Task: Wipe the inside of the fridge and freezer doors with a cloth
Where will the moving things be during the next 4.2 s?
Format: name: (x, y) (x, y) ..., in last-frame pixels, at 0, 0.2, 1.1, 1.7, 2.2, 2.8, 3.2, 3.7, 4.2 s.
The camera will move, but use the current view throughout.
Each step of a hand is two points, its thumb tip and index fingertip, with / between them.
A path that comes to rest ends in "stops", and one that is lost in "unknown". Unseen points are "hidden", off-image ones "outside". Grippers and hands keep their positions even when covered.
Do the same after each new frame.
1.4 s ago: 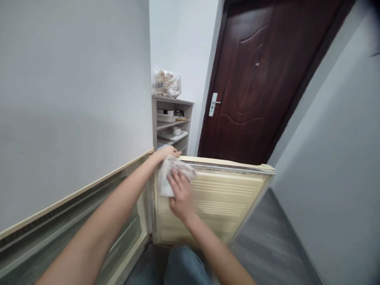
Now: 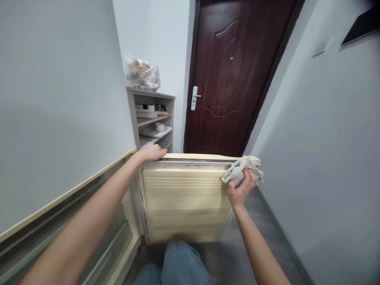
white cloth: (242, 170) (195, 169) (158, 223) (165, 171) (240, 167) (163, 185) (230, 180) (166, 196) (189, 200)
cream freezer door: (191, 199) (193, 199) (192, 194) (192, 197) (188, 197) (189, 194) stops
right hand: (233, 179)/(242, 169) (182, 182)/(187, 169) (157, 235)/(148, 232) (153, 189)/(150, 176) (233, 171)/(246, 163) (152, 201)/(150, 188) (218, 186)/(230, 178) (158, 207)/(160, 196) (180, 209)/(177, 202)

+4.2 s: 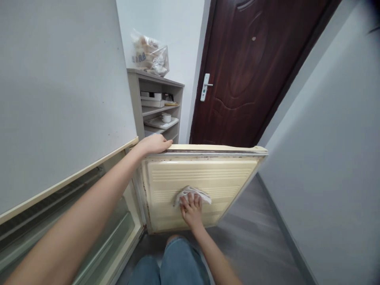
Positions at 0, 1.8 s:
white cloth: (192, 196) (201, 202)
right hand: (182, 204)/(180, 197) (195, 205)/(207, 202)

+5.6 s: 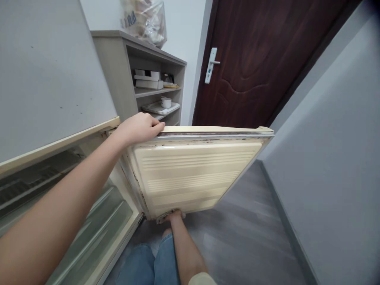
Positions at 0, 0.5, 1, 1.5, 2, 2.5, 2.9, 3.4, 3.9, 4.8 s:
white cloth: (170, 215) (197, 201) (225, 185) (247, 147) (164, 146) (274, 152) (219, 157) (224, 171) (181, 177) (279, 154)
cream freezer door: (191, 173) (192, 173) (189, 175) (184, 179) (184, 183) (186, 186) (184, 183) (190, 185) (191, 181) (192, 188)
left hand: (166, 126)/(151, 135) (165, 126)/(152, 137) (166, 125)/(153, 135) (165, 124)/(154, 137) (166, 126)/(155, 137) (166, 126)/(151, 136) (166, 125)/(150, 135) (166, 127)/(151, 138) (166, 127)/(152, 139) (156, 117)/(161, 123)

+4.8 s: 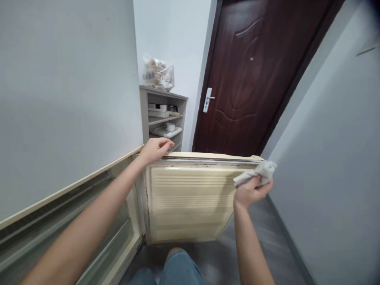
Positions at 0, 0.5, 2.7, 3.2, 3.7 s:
white cloth: (257, 173) (158, 153) (237, 227) (224, 234) (213, 240)
cream freezer door: (195, 199) (200, 206) (201, 193) hidden hidden
left hand: (171, 146)/(173, 149) (136, 203)/(148, 201) (185, 153)/(178, 157) unknown
right hand: (256, 178)/(264, 172) (142, 156)/(146, 151) (238, 218)/(234, 219) unknown

